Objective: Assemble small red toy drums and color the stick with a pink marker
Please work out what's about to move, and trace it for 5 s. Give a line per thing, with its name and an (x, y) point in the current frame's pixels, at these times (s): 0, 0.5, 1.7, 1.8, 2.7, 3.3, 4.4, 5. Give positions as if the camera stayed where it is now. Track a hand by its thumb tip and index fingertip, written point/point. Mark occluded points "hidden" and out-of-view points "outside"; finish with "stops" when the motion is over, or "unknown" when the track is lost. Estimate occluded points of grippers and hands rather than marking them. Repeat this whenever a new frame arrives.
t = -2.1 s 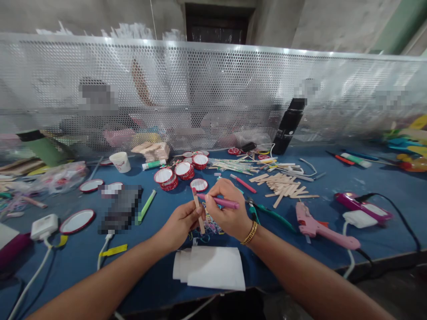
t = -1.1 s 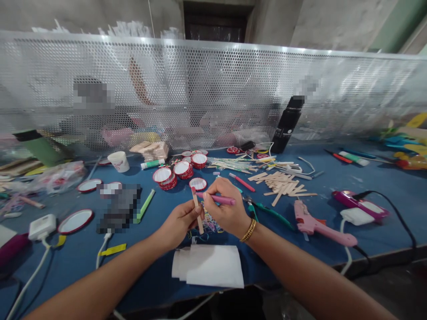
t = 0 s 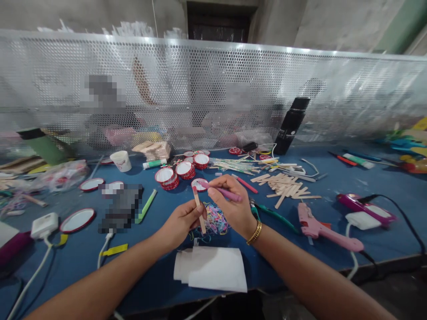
right hand: (210, 189)/(210, 189) (209, 188)/(208, 186) (211, 189)/(216, 197) (213, 189)/(217, 197) (214, 189)/(218, 198) stops

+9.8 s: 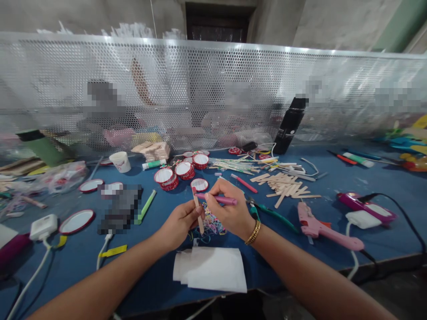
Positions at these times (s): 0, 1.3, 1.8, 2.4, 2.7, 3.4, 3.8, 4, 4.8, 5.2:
pink marker: (218, 199) (219, 197) (220, 198) (220, 196) (219, 198) (218, 197) (216, 195) (215, 193) stops
right hand: (209, 193)/(214, 202) (212, 192)/(216, 201) (212, 192)/(216, 201) (212, 192)/(217, 201) (211, 193)/(216, 202) (211, 192)/(217, 202) (208, 191)/(213, 195) (207, 190)/(212, 195) (203, 191)/(206, 194) (205, 191)/(207, 196)

